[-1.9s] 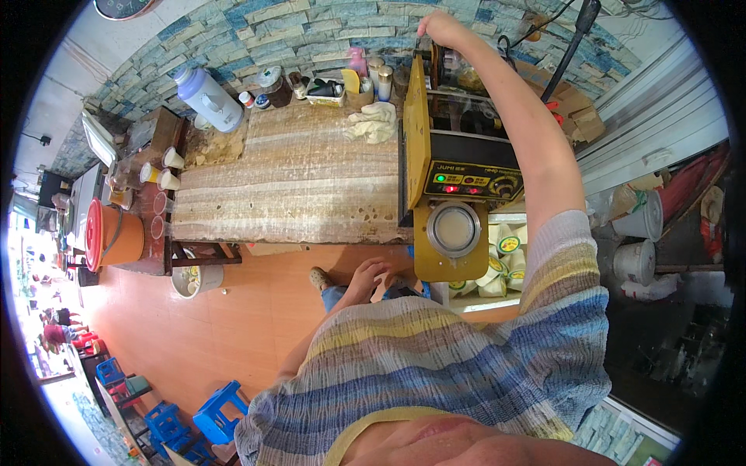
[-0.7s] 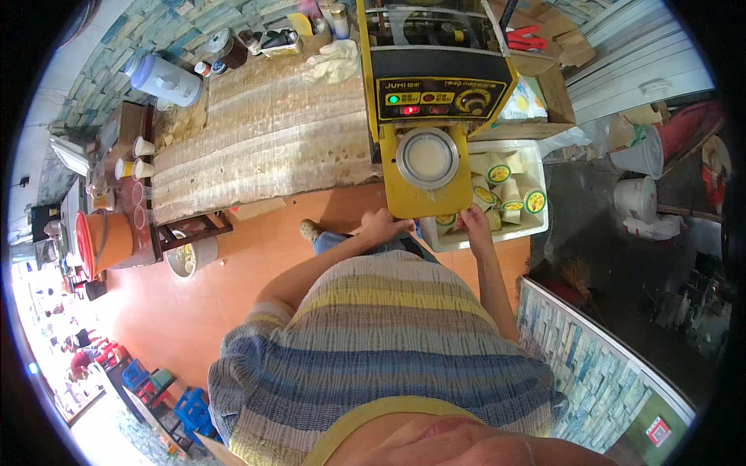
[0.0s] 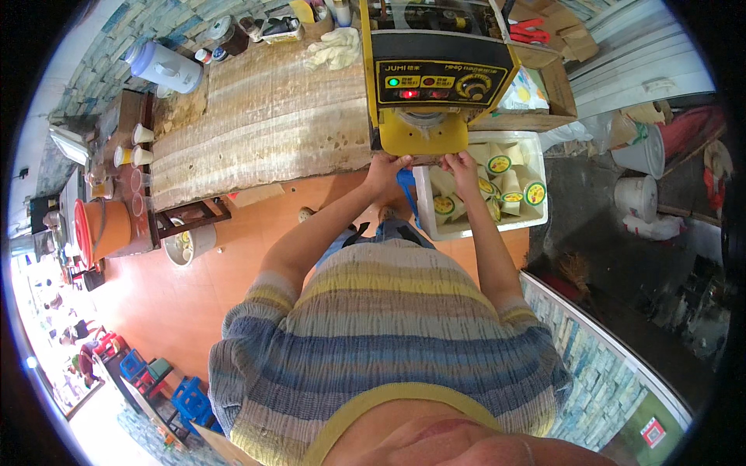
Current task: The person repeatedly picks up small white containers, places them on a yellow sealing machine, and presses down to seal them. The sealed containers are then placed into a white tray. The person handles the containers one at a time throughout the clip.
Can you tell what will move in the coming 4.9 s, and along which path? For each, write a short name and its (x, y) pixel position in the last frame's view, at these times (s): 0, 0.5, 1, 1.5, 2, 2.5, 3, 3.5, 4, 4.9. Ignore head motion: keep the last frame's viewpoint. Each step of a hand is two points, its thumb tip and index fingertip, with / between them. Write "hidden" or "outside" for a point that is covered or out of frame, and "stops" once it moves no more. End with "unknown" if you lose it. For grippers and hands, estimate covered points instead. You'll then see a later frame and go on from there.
plastic cup of white drink: (424, 116) hidden hidden hidden hidden hidden hidden hidden (423, 143) (467, 207)
yellow sliding cup-holder tray: (424, 132) (421, 120) (416, 121) (418, 118) (418, 118) (418, 118) (421, 120) (423, 127) (418, 164) (428, 159)
black sealing machine lever: (508, 7) (508, 7) (508, 7) outside (558, 118) (558, 116) outside outside stops
left hand: (409, 156)/(410, 159) (408, 131)/(410, 134) (407, 133)/(410, 140) (382, 164)/(390, 167) (371, 170)/(379, 171) (370, 171)/(379, 173) (408, 139)/(413, 132) (413, 156)/(410, 139) (407, 207)/(417, 193) (336, 176)/(350, 174)
right hand: (446, 154)/(445, 155) (445, 129)/(442, 130) (457, 57)/(462, 50) unknown

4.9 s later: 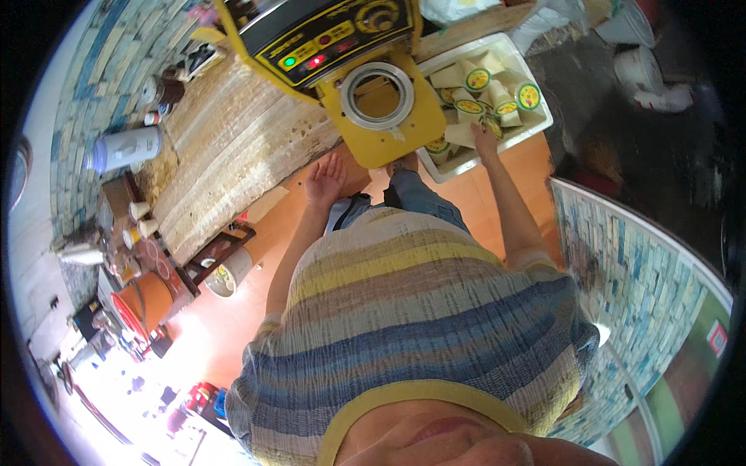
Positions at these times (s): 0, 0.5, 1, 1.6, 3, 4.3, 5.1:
plastic cup of white drink: (463, 135) hidden hidden hidden hidden hidden (439, 138)
plastic cup of white drink: (140, 210) (140, 210) (140, 210) (145, 200) (286, 151) (378, 96) (374, 76)
yellow sliding cup-holder tray: (382, 114) (382, 114) (382, 114) (382, 114) (382, 114) (379, 120) (366, 99)
left hand: (316, 164)/(329, 155) (292, 207)/(295, 200) (249, 260)/(250, 254) (273, 286)/(273, 281) (250, 141)/(219, 136) (402, 166)/(405, 163) (386, 135)/(389, 130)
right hand: (471, 121)/(481, 119) (413, 159)/(412, 156) (165, 222)/(158, 219) (152, 199)/(135, 203) (308, 170)/(251, 120) (393, 107)/(393, 60) (400, 86)/(394, 49)

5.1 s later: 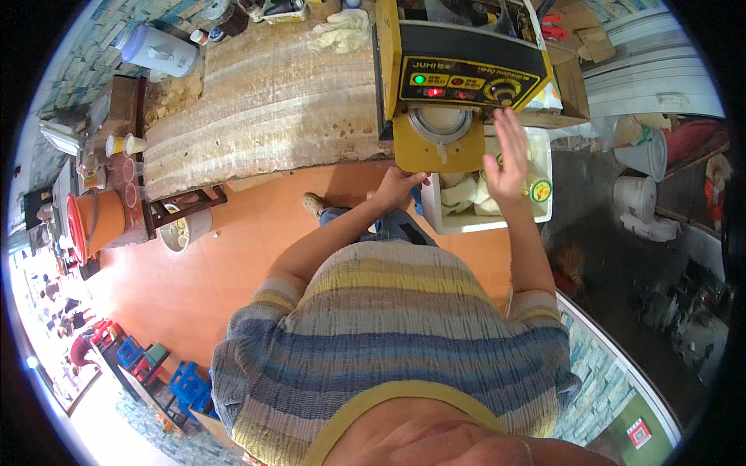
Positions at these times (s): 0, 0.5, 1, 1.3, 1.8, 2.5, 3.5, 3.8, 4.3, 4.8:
yellow sliding cup-holder tray: (439, 140) (438, 123) (437, 116) stops
black sealing machine lever: outside outside outside outside outside outside (612, 33) (607, 53) (596, 87) (580, 124)
left hand: (424, 174)/(428, 171) (423, 131)/(426, 133) (424, 125)/(425, 126) (394, 149)/(399, 149) (374, 160)/(383, 156) (372, 171)/(378, 163) (390, 163)/(393, 155) (394, 160)/(398, 154) (389, 165)/(391, 156) (385, 181)/(387, 172)
right hand: (485, 150)/(496, 119) outside outside outside outside outside unknown

